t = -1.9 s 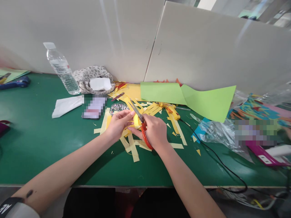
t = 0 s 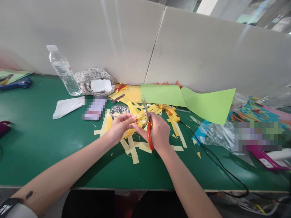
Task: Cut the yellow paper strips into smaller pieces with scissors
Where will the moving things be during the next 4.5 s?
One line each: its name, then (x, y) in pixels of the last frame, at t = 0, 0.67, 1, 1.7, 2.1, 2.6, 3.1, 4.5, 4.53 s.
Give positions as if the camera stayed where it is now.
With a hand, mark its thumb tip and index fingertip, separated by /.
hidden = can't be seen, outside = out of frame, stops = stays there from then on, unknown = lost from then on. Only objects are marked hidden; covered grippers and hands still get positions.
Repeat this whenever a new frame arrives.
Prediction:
scissors with red and yellow handles: (149, 120) (151, 119) (148, 121) (142, 121) (142, 122) (143, 123) (143, 122) (158, 115) (158, 115)
left hand: (136, 116)/(135, 118) (134, 114)/(134, 115) (132, 110)/(131, 112) (135, 113)/(136, 115) (135, 114)/(136, 115) (135, 114)/(136, 115) (135, 114)/(136, 115) (134, 113)/(133, 114) (135, 113)/(133, 114)
right hand: (139, 122)/(145, 116) (140, 124)/(142, 121) (139, 124)/(143, 119) (132, 127)/(141, 122) (132, 127)/(141, 123) (134, 126)/(143, 124) (135, 124)/(143, 123) (152, 116)/(155, 111) (155, 116)/(157, 111)

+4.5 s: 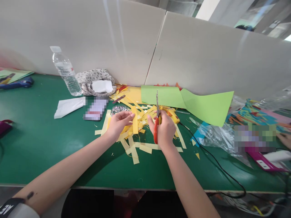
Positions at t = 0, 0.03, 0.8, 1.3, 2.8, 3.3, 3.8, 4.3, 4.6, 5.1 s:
scissors with red and yellow handles: (158, 116) (158, 116) (158, 119) (151, 114) (168, 110) (162, 112) (165, 111) (163, 111) (160, 112) (163, 111)
long yellow paper strip: hidden hidden hidden hidden (145, 114) (143, 117) (144, 117) (143, 119) (143, 119) (146, 118)
left hand: (135, 114)/(133, 115) (135, 114)/(134, 115) (128, 118)/(132, 112) (129, 118)/(133, 114) (131, 110)/(137, 109) (141, 120)/(139, 125) (141, 119)/(139, 121) (140, 122)/(137, 121) (141, 123)/(140, 119) (144, 126)/(141, 125)
right hand: (152, 117)/(156, 113) (155, 117)/(157, 112) (159, 121)/(161, 119) (151, 116)/(152, 113) (151, 115)/(159, 109) (148, 116)/(152, 111) (149, 115)/(156, 109) (148, 113)/(155, 110) (147, 114)/(152, 112) (147, 115)/(155, 110)

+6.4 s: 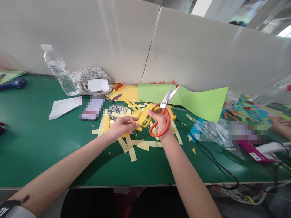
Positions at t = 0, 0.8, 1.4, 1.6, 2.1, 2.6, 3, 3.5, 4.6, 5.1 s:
scissors with red and yellow handles: (163, 108) (155, 110) (153, 111) (154, 110) (155, 110) (155, 110) (154, 110) (154, 110) (162, 109) (167, 107)
left hand: (139, 127)/(136, 127) (138, 122)/(134, 123) (139, 123)/(134, 124) (138, 119)/(132, 123) (135, 122)/(132, 119) (138, 124)/(132, 119) (138, 123)/(132, 119) (138, 122)/(132, 119) (143, 132)/(139, 129) (144, 132)/(140, 130)
right hand: (148, 110)/(155, 106) (140, 113)/(148, 108) (139, 117)/(145, 113) (140, 115)/(147, 111) (141, 114)/(148, 110) (141, 115)/(147, 111) (140, 115)/(147, 111) (140, 115)/(147, 111) (147, 110)/(154, 108) (153, 108)/(160, 106)

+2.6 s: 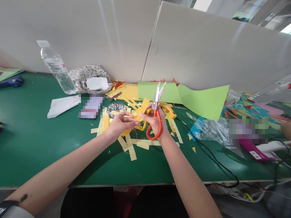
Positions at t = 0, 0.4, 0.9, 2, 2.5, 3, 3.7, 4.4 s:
scissors with red and yellow handles: (155, 108) (155, 108) (154, 108) (162, 107) (168, 106) (169, 106) (153, 109) (155, 109)
long yellow paper strip: (142, 110) (142, 111) (141, 112) (144, 118) (146, 118) (144, 113) (137, 112) (139, 111)
left hand: (138, 123)/(132, 117) (138, 122)/(132, 118) (137, 121)/(132, 118) (143, 130)/(139, 128) (143, 130)/(140, 128) (135, 117)/(135, 117) (136, 116)/(132, 108) (140, 127)/(135, 119)
right hand: (140, 114)/(147, 109) (140, 114)/(147, 109) (140, 114)/(147, 109) (147, 109)/(154, 106) (153, 106)/(160, 105) (157, 103)/(161, 105) (139, 115)/(146, 110) (141, 112)/(148, 108)

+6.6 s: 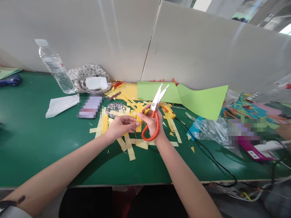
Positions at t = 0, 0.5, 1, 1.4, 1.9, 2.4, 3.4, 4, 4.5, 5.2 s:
scissors with red and yellow handles: (153, 110) (153, 109) (155, 109) (153, 110) (143, 115) (137, 117) stops
long yellow paper strip: (139, 118) (139, 119) (140, 120) (138, 123) (132, 116) stops
left hand: (141, 125)/(138, 123) (141, 124)/(139, 123) (141, 132)/(138, 126) (140, 123)/(138, 122) (130, 109)/(129, 111) (127, 107)/(125, 107) stops
right hand: (139, 113)/(146, 108) (139, 114)/(145, 109) (141, 111)/(148, 108) (139, 113)/(145, 109) (130, 120)/(138, 110) (124, 127)/(133, 116) (126, 125)/(134, 114) (125, 126)/(135, 119) (126, 124)/(135, 119) (127, 124)/(136, 120)

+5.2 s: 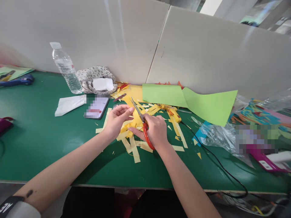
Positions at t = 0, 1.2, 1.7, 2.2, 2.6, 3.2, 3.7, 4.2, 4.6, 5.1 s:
scissors with red and yellow handles: (144, 121) (143, 120) (144, 119) (147, 119) (144, 119) (144, 120) (147, 118) (152, 116) stops
left hand: (133, 109)/(131, 109) (138, 114)/(136, 115) (140, 116)/(137, 117) (139, 116)/(137, 116) (137, 114)/(136, 115) (139, 115)/(137, 116) (136, 112)/(135, 114) (134, 110)/(132, 111) (131, 107)/(129, 108) (133, 109)/(132, 110)
right hand: (132, 126)/(141, 122) (133, 126)/(140, 118) (136, 122)/(142, 121) (138, 121)/(143, 118) (135, 124)/(140, 116) (136, 123)/(141, 120) (137, 122)/(143, 118) (139, 121)/(144, 119) stops

